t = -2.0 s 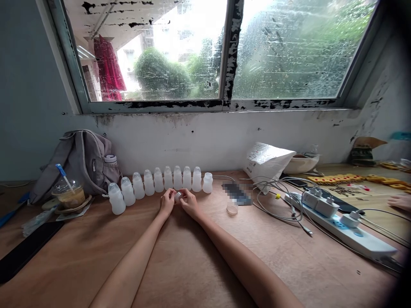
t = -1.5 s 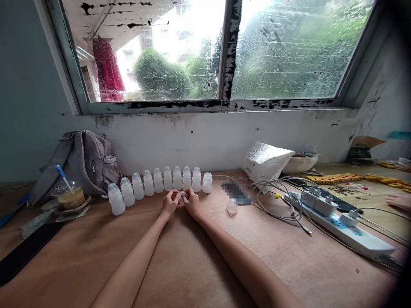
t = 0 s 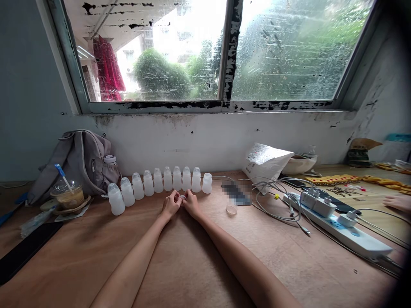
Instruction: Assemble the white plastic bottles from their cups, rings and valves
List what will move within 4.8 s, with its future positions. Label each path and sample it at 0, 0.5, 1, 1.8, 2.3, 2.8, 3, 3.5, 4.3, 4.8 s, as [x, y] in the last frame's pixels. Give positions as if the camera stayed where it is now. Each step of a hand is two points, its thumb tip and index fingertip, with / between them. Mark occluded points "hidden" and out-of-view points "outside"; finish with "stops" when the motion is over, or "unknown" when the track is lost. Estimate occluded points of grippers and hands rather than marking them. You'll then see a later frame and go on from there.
white plastic bottle: [207, 184] [207, 184] [207, 184] [207, 184] [207, 183] [207, 182] [208, 182] [185, 193] stops
white screw ring with valve: [182, 199] [184, 196] [182, 198] [179, 195] [178, 194] [178, 194] [178, 194] [175, 193] stops
left hand: [181, 198]/[181, 198] [178, 192]/[179, 193] [181, 195]/[181, 194] [177, 192]/[176, 192] [176, 191]/[176, 192] [177, 191]/[177, 193] [176, 191]/[176, 193] [172, 188]/[173, 195] [172, 188]/[173, 193] [171, 188]/[171, 190]
right hand: [184, 198]/[185, 198] [187, 195]/[187, 194] [185, 199]/[184, 194] [194, 192]/[192, 191] [206, 191]/[211, 183] [204, 189]/[209, 184] [205, 187]/[212, 182] [191, 198]/[186, 189] stops

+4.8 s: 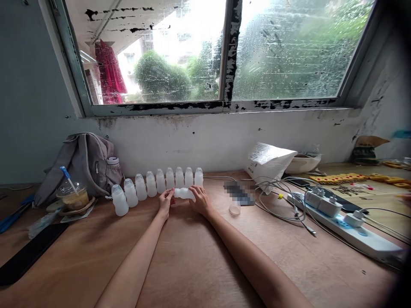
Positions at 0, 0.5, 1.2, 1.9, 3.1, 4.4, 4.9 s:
white plastic bottle: [187, 193] [187, 195] [189, 197] [190, 197] [193, 181] [183, 189] [190, 176]
white screw ring with valve: [177, 192] [176, 192] [178, 194] [178, 194] [181, 182] [170, 189] [178, 175]
left hand: [174, 189]/[174, 191] [172, 191]/[171, 186] [175, 191]/[175, 188] [176, 192]/[175, 191] [181, 174]/[180, 187] [174, 185]/[173, 192] [178, 168]/[180, 177]
right hand: [193, 199]/[187, 189] [188, 198]/[188, 190] [191, 190]/[190, 196] [191, 191]/[191, 196] [198, 172]/[198, 176] [184, 190]/[183, 186] [199, 169]/[199, 173]

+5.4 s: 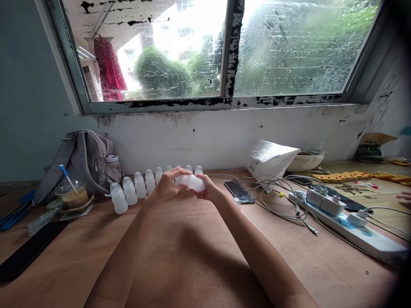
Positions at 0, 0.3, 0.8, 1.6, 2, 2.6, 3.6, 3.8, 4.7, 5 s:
white plastic bottle: [195, 183] [191, 182] [179, 186] [187, 201] [190, 200] [193, 204] stops
white screw ring with valve: [182, 180] [180, 175] [169, 183] [185, 185] [189, 187] [192, 191] stops
clear dome cap: [237, 203] [237, 203] [237, 203] hidden hidden [199, 174] [193, 183] [192, 183] stops
left hand: [189, 187]/[193, 174] [192, 177]/[181, 165] [170, 174]/[172, 176] [196, 187]/[194, 187] [198, 190]/[193, 182] [198, 196]/[197, 193] [195, 200]/[197, 194] [198, 208]/[198, 199] stops
right hand: [194, 174]/[193, 180] [195, 174]/[190, 179] [185, 179]/[185, 184] [203, 192]/[204, 191] unknown

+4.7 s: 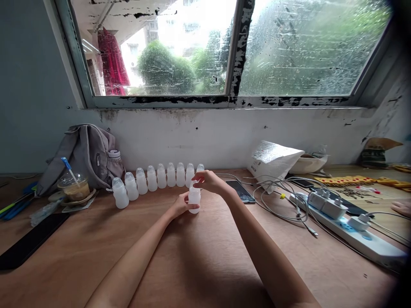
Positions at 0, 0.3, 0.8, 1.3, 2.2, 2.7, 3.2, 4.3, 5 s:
white plastic bottle: [195, 202] [195, 204] [191, 206] [193, 201] [210, 179] stops
white screw ring with valve: [195, 189] [194, 190] [194, 191] [195, 189] [211, 170] stops
clear dome cap: [195, 182] [194, 184] [194, 186] [195, 185] [211, 169] stops
white plastic bottle: [121, 196] [121, 196] [121, 196] [121, 196] [121, 196] [121, 196] [121, 196] [121, 197] [193, 184]
clear dome cap: [117, 181] [117, 181] [117, 181] [117, 181] [117, 181] [117, 181] [117, 181] [118, 182] [177, 178]
white screw ring: [118, 186] [118, 186] [118, 186] [118, 186] [118, 186] [118, 186] [118, 186] [119, 187] [182, 179]
right hand: [195, 186]/[192, 182] [194, 186]/[192, 182] [194, 188]/[194, 185] [192, 199]/[195, 180] [207, 188]/[211, 184] [206, 186]/[211, 184] [209, 184]/[218, 179] [200, 195]/[196, 195] [194, 175]/[190, 182]

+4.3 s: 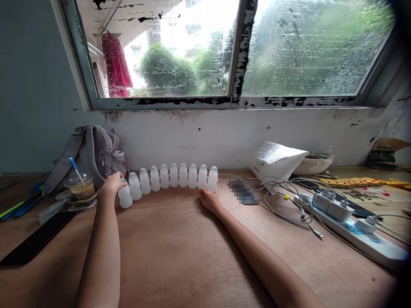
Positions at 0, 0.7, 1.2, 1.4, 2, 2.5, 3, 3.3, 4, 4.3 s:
white plastic bottle: [125, 197] [196, 185] [210, 179] [209, 181] [208, 181] [198, 188] [196, 190] [200, 183] stops
clear dome cap: [123, 182] [181, 178] [166, 179] [171, 181] [160, 199] stops
white screw ring: [123, 187] [185, 180] [200, 177] [199, 181] [198, 181] [189, 190] [186, 195] [189, 185] stops
clear silicone valve: hidden hidden [196, 177] [194, 180] [194, 182] [190, 183] [187, 185] stops
left hand: [130, 184]/[124, 179] [187, 183]/[184, 174] [172, 184]/[165, 178] [177, 189]/[172, 183] [163, 205]/[164, 193] [193, 196]/[191, 189] [194, 204]/[194, 196] [188, 193]/[186, 183] [187, 178]/[181, 192] [186, 180]/[182, 183]
right hand: [202, 195]/[199, 195] [197, 176]/[193, 182] [215, 169]/[214, 175] [213, 170]/[213, 175] [211, 172]/[210, 176] [200, 177]/[201, 181] [200, 180]/[199, 181] [205, 173]/[204, 177] stops

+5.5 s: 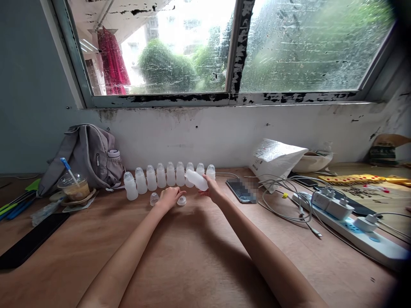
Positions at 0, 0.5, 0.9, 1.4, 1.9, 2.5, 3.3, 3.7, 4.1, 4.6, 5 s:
white plastic bottle: [198, 181] [172, 190] [114, 195] [119, 197] stops
clear silicone valve: [182, 196] [182, 196] [181, 196] [181, 196] [182, 195] [184, 193] [199, 196] [204, 199] stops
left hand: [186, 191]/[180, 196] [169, 181]/[166, 177] [118, 188]/[117, 181] [121, 189]/[120, 183] [127, 180]/[119, 170] [185, 201]/[183, 192] [180, 203]/[178, 197] [178, 204]/[175, 196] [158, 195]/[156, 191] [164, 195]/[165, 190] [177, 203]/[178, 201]
right hand: [204, 173]/[201, 179] [184, 181]/[179, 188] [188, 188]/[188, 191] [188, 194]/[188, 196] [184, 198]/[185, 195] [186, 194]/[187, 196] [199, 196]/[198, 194] [206, 201]/[203, 198] [206, 197]/[204, 196] [204, 194]/[205, 192] [208, 195]/[206, 194]

